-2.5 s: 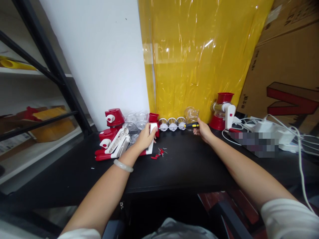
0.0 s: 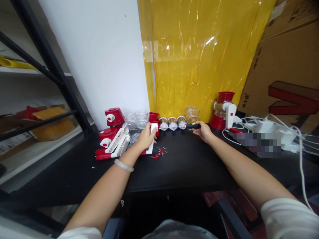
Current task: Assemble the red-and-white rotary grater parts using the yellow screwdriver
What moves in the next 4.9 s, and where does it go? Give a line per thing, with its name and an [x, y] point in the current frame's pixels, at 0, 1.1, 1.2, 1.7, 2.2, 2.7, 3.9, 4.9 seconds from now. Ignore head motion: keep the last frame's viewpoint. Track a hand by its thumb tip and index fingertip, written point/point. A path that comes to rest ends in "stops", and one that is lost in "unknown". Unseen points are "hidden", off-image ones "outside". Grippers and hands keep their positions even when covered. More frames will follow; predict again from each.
right hand: [197, 123]/[194, 123] [199, 122]/[195, 122] [199, 123]/[195, 122] [198, 124]/[195, 123] [198, 122]/[196, 123] [197, 119]/[198, 125] [197, 120]/[196, 123] [198, 117]/[199, 125]

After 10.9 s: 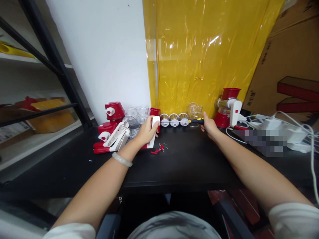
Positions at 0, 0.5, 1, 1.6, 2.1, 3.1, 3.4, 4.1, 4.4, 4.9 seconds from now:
right hand: [203, 111]/[202, 122] [205, 112]/[202, 122] [203, 115]/[197, 123] [200, 117]/[199, 116] [201, 114]/[201, 115] [203, 116]/[199, 116] [201, 117]/[198, 116] [201, 113]/[200, 117] [201, 112]/[199, 118] [201, 111]/[203, 121]

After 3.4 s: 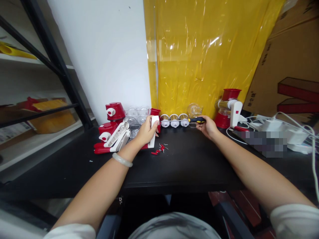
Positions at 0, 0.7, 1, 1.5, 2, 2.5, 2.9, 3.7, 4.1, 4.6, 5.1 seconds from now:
right hand: [202, 117]/[199, 116] [201, 114]/[200, 118] [201, 112]/[200, 119] [202, 112]/[203, 122] [203, 112]/[201, 121] [202, 118]/[199, 117] [201, 116]/[200, 117] [202, 118]/[197, 117] [201, 118]/[197, 117] [201, 115]/[200, 118] [202, 117]/[197, 117]

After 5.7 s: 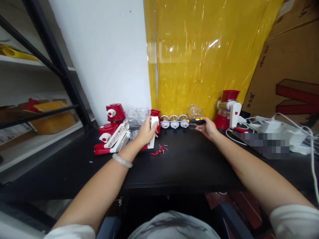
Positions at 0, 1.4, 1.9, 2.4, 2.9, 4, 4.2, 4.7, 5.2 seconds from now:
right hand: [201, 119]/[197, 118] [202, 113]/[202, 122] [202, 116]/[203, 124] [203, 117]/[201, 125] [202, 116]/[199, 125] [202, 111]/[203, 117] [202, 112]/[201, 118] [201, 117]/[199, 116] [200, 114]/[200, 118]

